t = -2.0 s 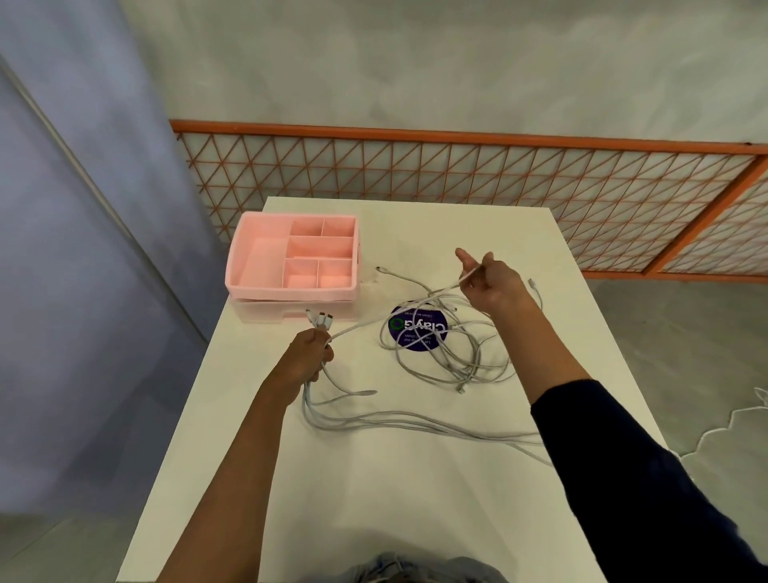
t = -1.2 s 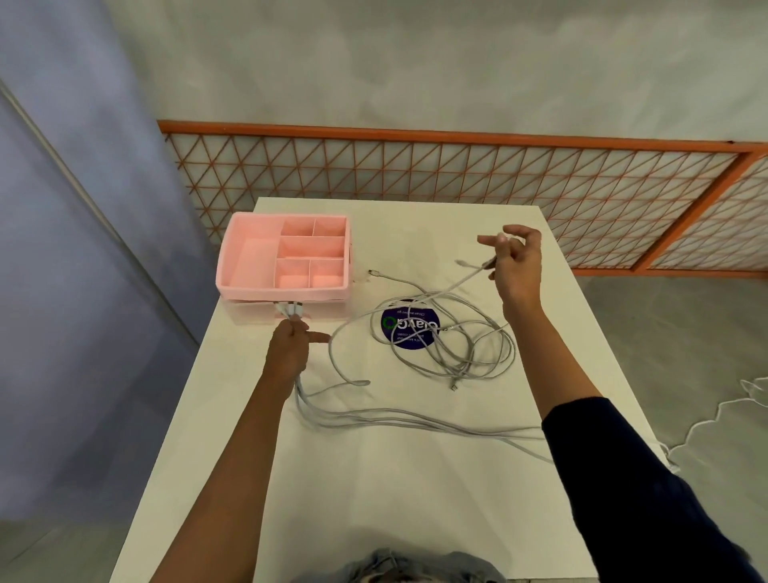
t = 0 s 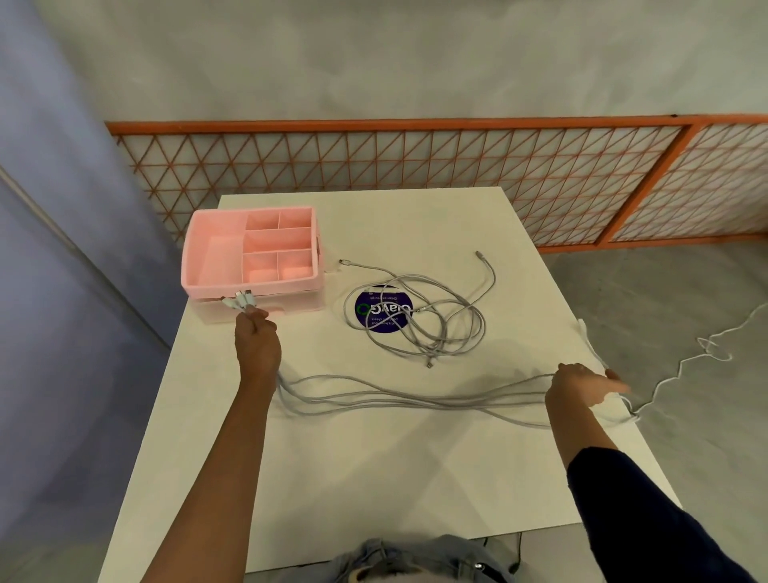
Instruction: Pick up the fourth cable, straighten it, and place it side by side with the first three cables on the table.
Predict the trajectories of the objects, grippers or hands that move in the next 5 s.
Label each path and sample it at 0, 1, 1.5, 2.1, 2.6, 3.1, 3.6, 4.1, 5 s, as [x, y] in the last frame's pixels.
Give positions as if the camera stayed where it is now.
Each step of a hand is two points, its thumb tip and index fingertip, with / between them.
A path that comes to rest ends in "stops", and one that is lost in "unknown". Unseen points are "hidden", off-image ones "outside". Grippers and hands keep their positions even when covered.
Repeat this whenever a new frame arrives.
bundle of grey cables: [408, 398] [392, 400] [380, 401] [374, 400] [372, 396] [372, 397] [362, 380] [380, 381] [394, 376]
left hand: [251, 310]/[268, 316] [273, 281]/[288, 296] [220, 295]/[230, 297] [216, 304]/[230, 307] [227, 301]/[246, 287] [217, 300]/[233, 304] [203, 302]/[219, 307] [212, 315]/[222, 324] [215, 330]/[223, 334]
right hand: [598, 363]/[598, 359] [313, 366]/[310, 350] [288, 358]/[311, 381] [320, 380]/[341, 403] [327, 369]/[314, 370] [332, 374]/[326, 387] [319, 357]/[344, 385] [343, 369]/[363, 384] [514, 378]/[535, 403]

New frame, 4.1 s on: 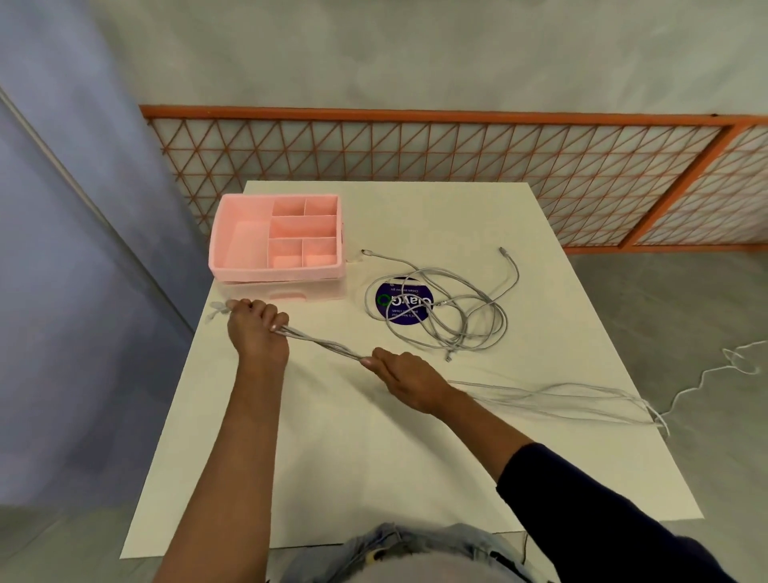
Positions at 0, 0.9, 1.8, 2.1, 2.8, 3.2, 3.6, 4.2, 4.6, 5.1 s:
bundle of grey cables: [402, 371] [416, 367] [452, 416] [454, 418] [457, 422] [423, 402] [416, 398] [423, 394] [440, 399] [427, 397]
left hand: [241, 296]/[251, 305] [243, 311]/[251, 316] [466, 353]/[446, 338] [518, 398]/[487, 359] [519, 389]/[497, 377] [478, 376]/[459, 361] [468, 373]/[446, 360] [473, 365]/[459, 359] [330, 267]/[345, 293] [278, 302]/[293, 314]
right hand: [366, 357]/[384, 373] [536, 377]/[557, 404] [517, 375]/[531, 398] [517, 368]/[536, 392] [588, 388]/[608, 409] [609, 389]/[622, 418] [634, 389]/[628, 414] [468, 357]/[494, 385] [524, 372]/[538, 396] [538, 376]/[542, 382]

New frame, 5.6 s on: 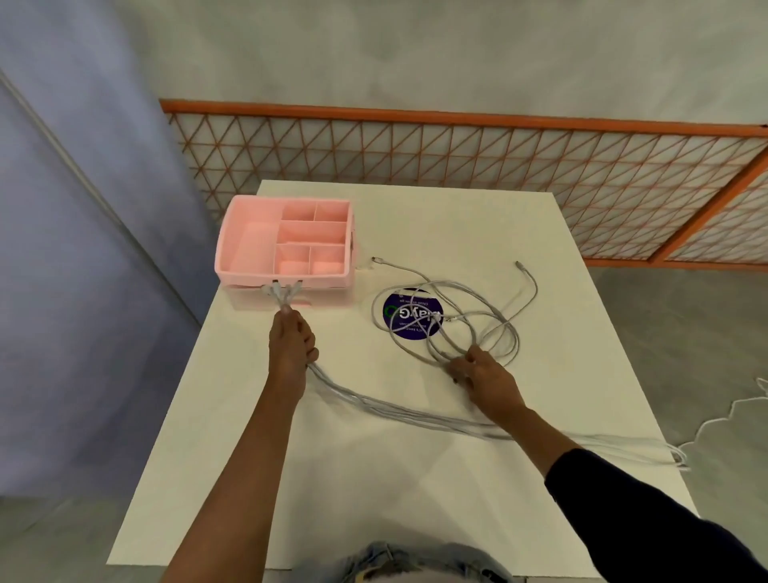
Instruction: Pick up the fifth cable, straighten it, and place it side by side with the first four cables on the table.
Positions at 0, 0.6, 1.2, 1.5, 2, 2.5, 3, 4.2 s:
bundle of grey cables: [414, 418] [418, 417] [424, 421] [423, 423] [423, 424] [420, 415] [411, 394] [411, 419]
grey charging cable: [466, 340] [452, 322] [425, 320] [424, 334] [424, 333] [440, 322] [423, 337] [436, 332]
left hand: [288, 306]/[299, 325] [304, 299]/[320, 310] [342, 282]/[356, 300] [352, 288]/[370, 300] [364, 292]/[376, 310] [327, 276]/[338, 297] [259, 285]/[276, 299] [283, 300]/[295, 313]
right hand: [459, 372]/[451, 367] [454, 333]/[447, 329] [387, 226]/[392, 224] [360, 256]/[368, 251] [361, 264]/[363, 253] [357, 273]/[336, 307] [394, 338]/[403, 350] [425, 242]/[419, 237]

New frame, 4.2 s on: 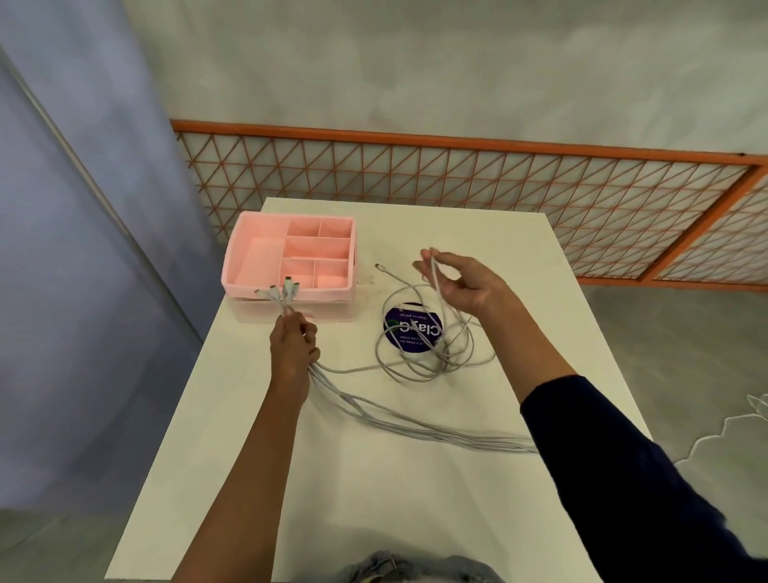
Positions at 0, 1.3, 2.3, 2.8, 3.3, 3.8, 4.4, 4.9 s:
grey charging cable: [438, 343] [421, 298] [452, 310] [472, 337] [469, 352] [461, 377] [458, 369] [464, 408]
left hand: [291, 311]/[303, 323] [286, 319]/[301, 330] [262, 342]/[277, 349] [273, 327]/[289, 336] [274, 323]/[292, 335] [276, 323]/[294, 334] [277, 319]/[295, 328] [316, 305]/[328, 322]
right hand: [428, 257]/[422, 252] [478, 238]/[446, 241] [469, 253]/[463, 259] [473, 265]/[474, 274] [466, 251]/[471, 264] [452, 305]/[453, 300] [527, 275]/[538, 267] [543, 343]/[545, 335]

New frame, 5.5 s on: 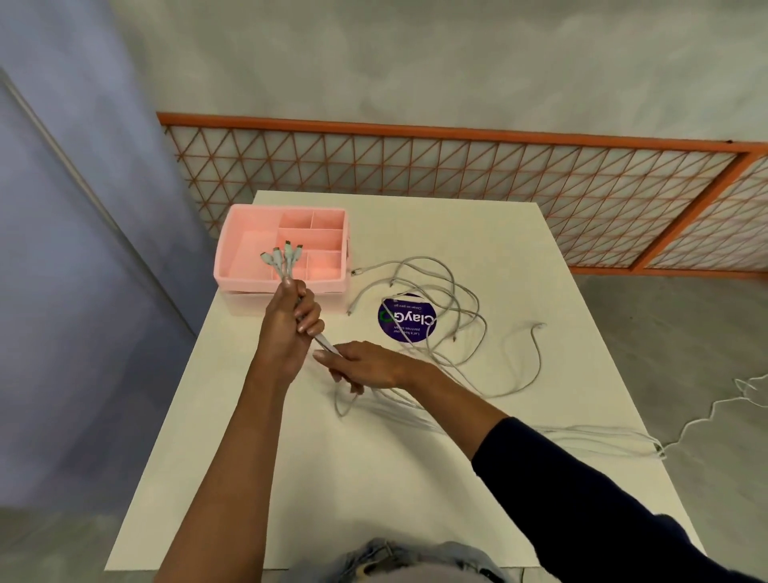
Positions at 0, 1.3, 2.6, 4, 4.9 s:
bundle of grey cables: [402, 406] [379, 368] [398, 389] [376, 382] [413, 400]
grey charging cable: [468, 382] [444, 377] [421, 394] [415, 397] [449, 402]
left hand: [291, 276]/[305, 295] [210, 283]/[218, 296] [212, 315]/[221, 322] [238, 299]/[241, 308] [241, 303]/[248, 315]
right hand: [314, 354]/[337, 382] [449, 365]/[466, 406] [497, 414]/[504, 434] [375, 383]/[382, 399] [580, 385]/[574, 381]

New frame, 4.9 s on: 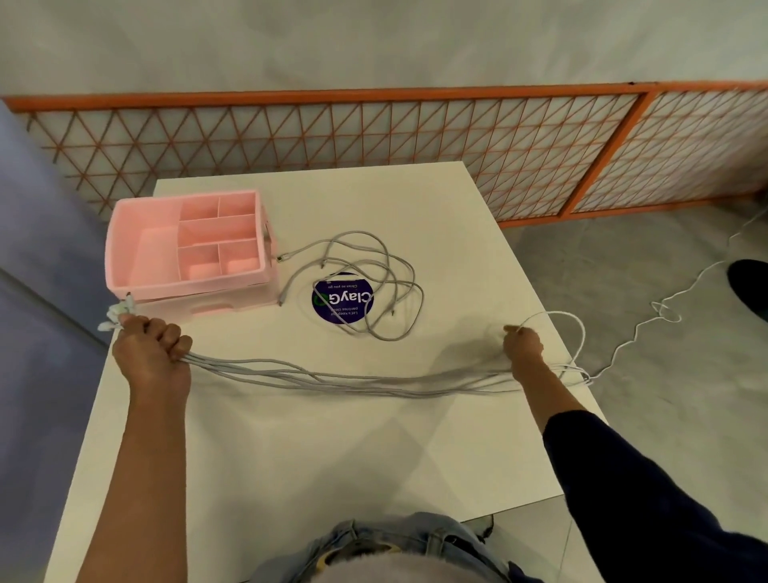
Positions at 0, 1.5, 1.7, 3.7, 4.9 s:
bundle of grey cables: [354, 383] [368, 391] [369, 390] [432, 385] [377, 397]
grey charging cable: [390, 379] [410, 345] [411, 345] [432, 379] hidden
left hand: [137, 314]/[145, 328] [202, 295]/[204, 305] [205, 293]/[207, 304] [366, 310]/[370, 306] [183, 277]/[201, 286]
right hand: [514, 337]/[510, 334] [592, 310]/[608, 277] [595, 307]/[589, 282] [569, 353]/[587, 345] [237, 372]/[257, 388]

